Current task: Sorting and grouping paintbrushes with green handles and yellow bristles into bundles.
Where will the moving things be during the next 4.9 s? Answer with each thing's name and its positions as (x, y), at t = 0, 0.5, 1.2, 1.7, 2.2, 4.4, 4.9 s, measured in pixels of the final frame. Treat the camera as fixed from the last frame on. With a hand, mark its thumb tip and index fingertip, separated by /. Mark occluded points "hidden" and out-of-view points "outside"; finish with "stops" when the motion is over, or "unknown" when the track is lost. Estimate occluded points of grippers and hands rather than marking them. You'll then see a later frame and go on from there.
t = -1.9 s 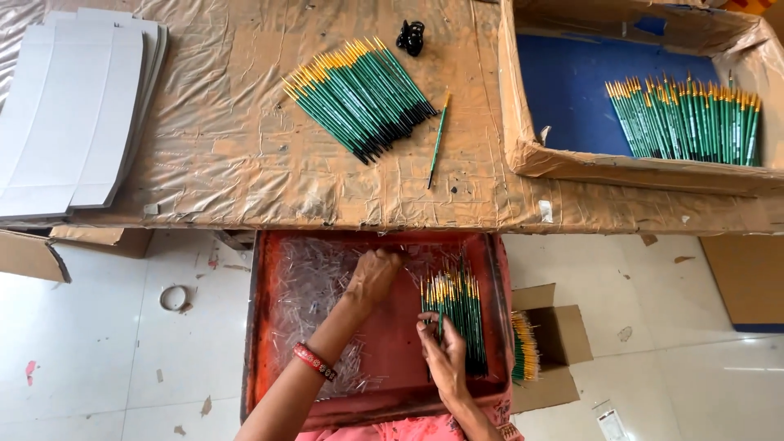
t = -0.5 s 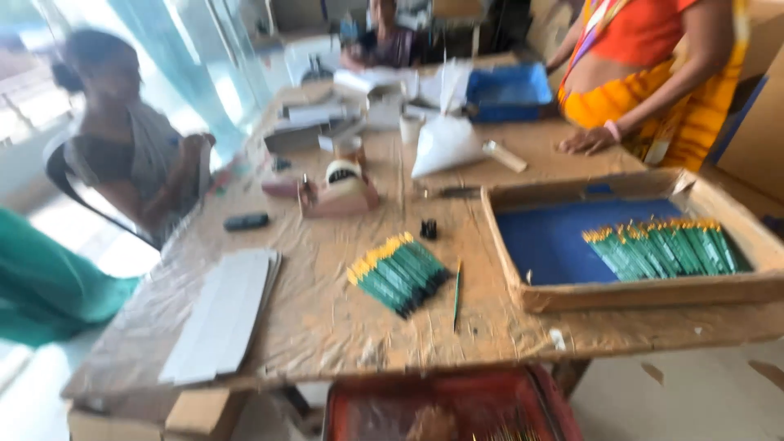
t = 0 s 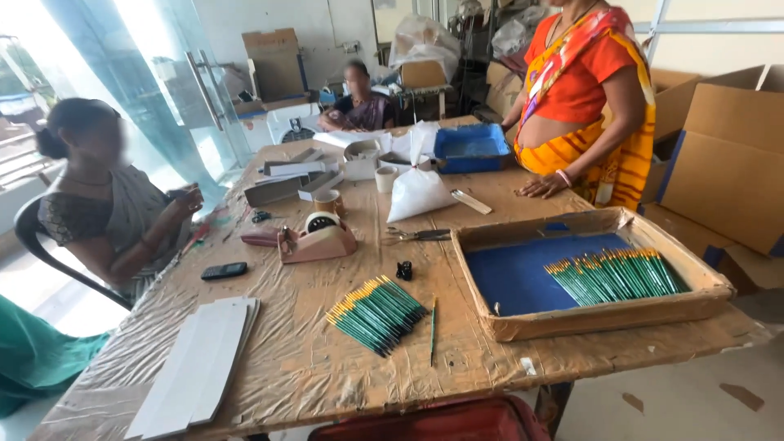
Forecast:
bundle of green paintbrushes with yellow bristles: (610, 277) (610, 277) (610, 277) (610, 277) (610, 277) (593, 254) (500, 266)

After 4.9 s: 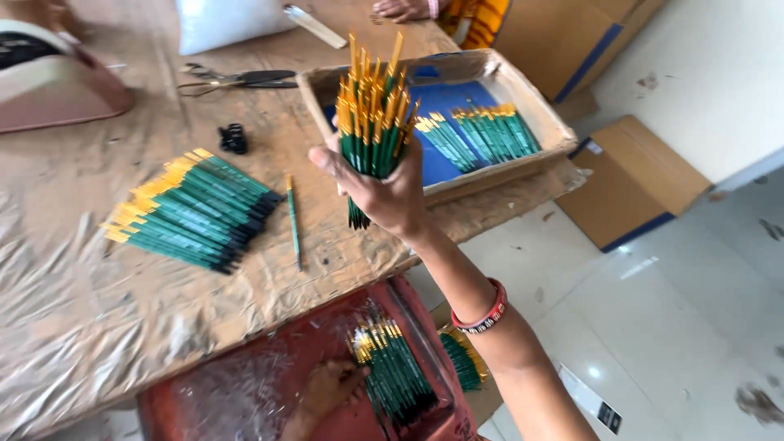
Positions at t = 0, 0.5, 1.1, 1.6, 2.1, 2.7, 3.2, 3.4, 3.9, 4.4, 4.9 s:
bundle of green paintbrushes with yellow bristles: (370, 137) (318, 216) (337, 281) (350, 431) (363, 420) (380, 394) (377, 388) (375, 386) (400, 374) (405, 380) (412, 410)
left hand: (368, 370)/(361, 386) (375, 391)/(368, 400) (313, 388)/(312, 387) (369, 424)/(366, 411) (301, 426)/(333, 372) (334, 401)/(367, 385) (257, 373)/(260, 371) (273, 358)/(275, 354) (260, 363)/(261, 355) (285, 378)/(286, 365) (302, 387)/(319, 371)
right hand: (317, 152)/(333, 133) (284, 234)/(301, 244) (309, 327)/(319, 314) outside outside (349, 422)/(355, 418) (353, 407)/(354, 411) (353, 404)/(356, 403) (372, 396)/(370, 395) (382, 399)/(380, 393) (378, 436)/(378, 428)

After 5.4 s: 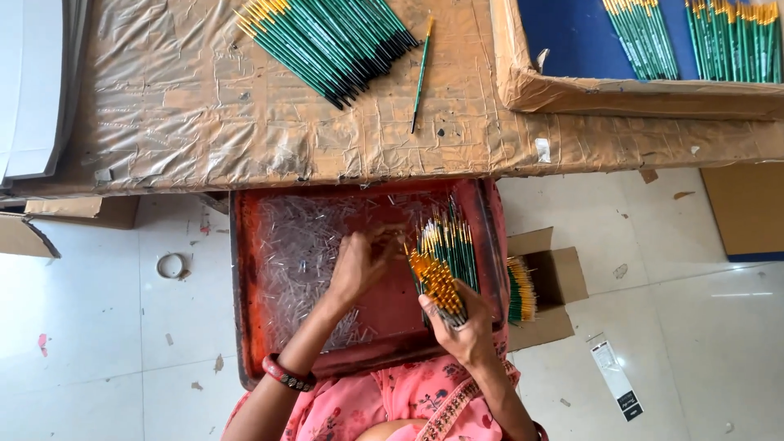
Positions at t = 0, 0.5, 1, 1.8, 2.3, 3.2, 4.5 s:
bundle of green paintbrushes with yellow bristles: (439, 289) (485, 293) (448, 288) (480, 299) (460, 293) (474, 290) (468, 266)
left hand: (400, 243)/(399, 231) (404, 238)/(417, 231) (408, 243)/(409, 238) (402, 238)/(415, 232) (407, 246)/(410, 244) (413, 251)/(420, 240) (337, 288)/(336, 283)
right hand: (425, 300)/(433, 296) (438, 304)/(439, 299) (427, 300)/(429, 293) (433, 311)/(436, 305) (429, 304)/(431, 297) (436, 308)/(436, 298) (451, 274)/(463, 283)

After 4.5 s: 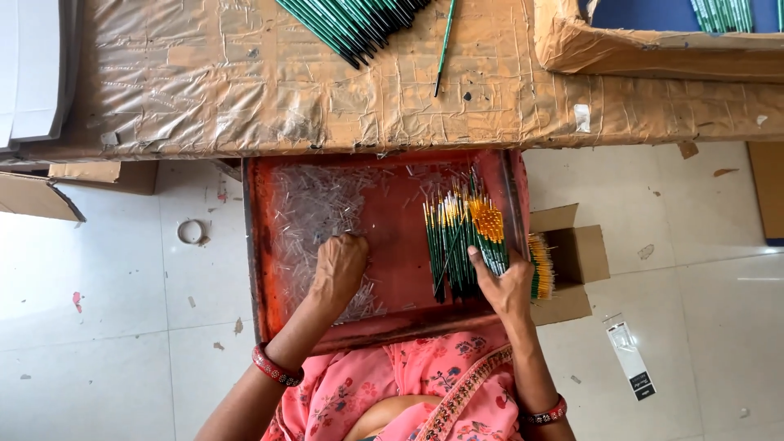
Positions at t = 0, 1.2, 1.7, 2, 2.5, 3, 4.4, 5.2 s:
bundle of green paintbrushes with yellow bristles: (490, 240) (505, 266) (508, 278) (464, 277) (498, 269) (457, 273) (486, 262) (491, 275)
left hand: (353, 257)/(352, 252) (427, 234)/(433, 231) (428, 211)/(443, 209) (420, 218)/(422, 211) (422, 212)/(439, 207) (420, 224)/(421, 209) (414, 233)/(414, 216) (435, 235)/(441, 229)
right hand: (472, 248)/(484, 258) (460, 272)/(459, 275) (459, 284)/(462, 280) (449, 279)/(454, 274) (453, 284)/(454, 281) (442, 279)/(454, 272) (451, 272)/(454, 272) (452, 284)/(455, 284)

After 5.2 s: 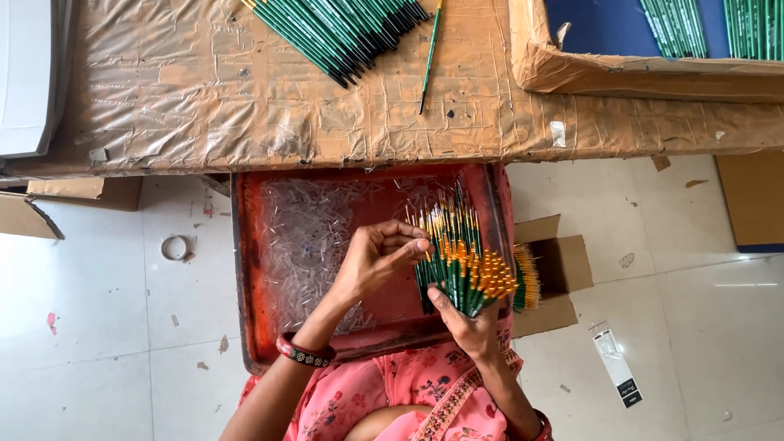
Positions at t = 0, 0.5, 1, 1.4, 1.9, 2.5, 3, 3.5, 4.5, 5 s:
bundle of green paintbrushes with yellow bristles: (475, 282) (478, 267) (482, 289) (473, 290) (498, 248) (440, 257) (495, 249) (488, 280) (481, 279) (489, 267)
left hand: (420, 244)/(425, 238) (410, 249)/(422, 236) (412, 234)/(429, 228) (428, 248)/(424, 250) (347, 207)/(348, 203) (354, 194)/(354, 195) (325, 213)/(326, 215) (414, 232)/(429, 227) (424, 236)/(432, 235) (420, 247)/(424, 237)
right hand: (438, 292)/(441, 292) (445, 280)/(445, 273) (443, 293)/(447, 283) (439, 293)/(440, 288) (465, 259)/(464, 266) (419, 279)/(416, 282) (464, 259)/(455, 260) (446, 290)/(446, 290) (445, 290)/(446, 283) (453, 279)/(451, 271)

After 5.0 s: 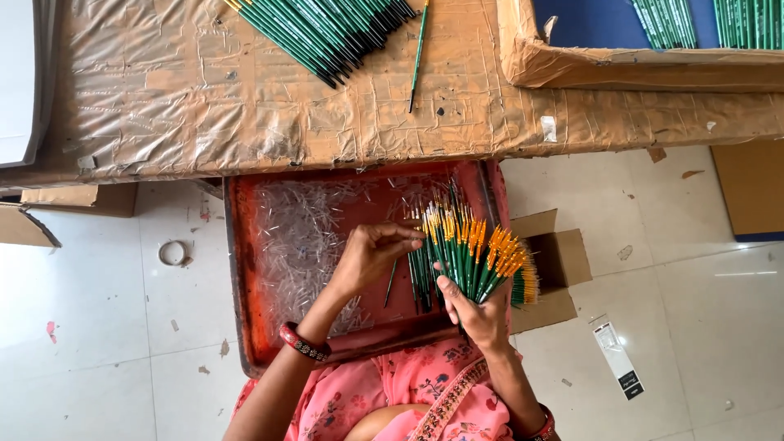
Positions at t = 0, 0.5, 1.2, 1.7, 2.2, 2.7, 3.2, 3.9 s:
bundle of green paintbrushes with yellow bristles: (480, 262) (494, 283) (489, 258) (492, 283) (457, 268) (483, 278) (447, 288) (423, 255)
left hand: (412, 244)/(416, 235) (409, 225)/(426, 213) (402, 246)/(397, 233) (406, 226)/(423, 219) (407, 231)/(407, 216) (412, 231)/(426, 224) (412, 246)/(409, 250) (344, 299)/(344, 296)
right hand: (444, 275)/(442, 268) (442, 294)/(443, 290) (451, 267)/(451, 273) (443, 297)/(445, 297) (438, 276)/(446, 272) (440, 291)/(440, 288) (430, 292)/(431, 283) (422, 269)/(431, 264)

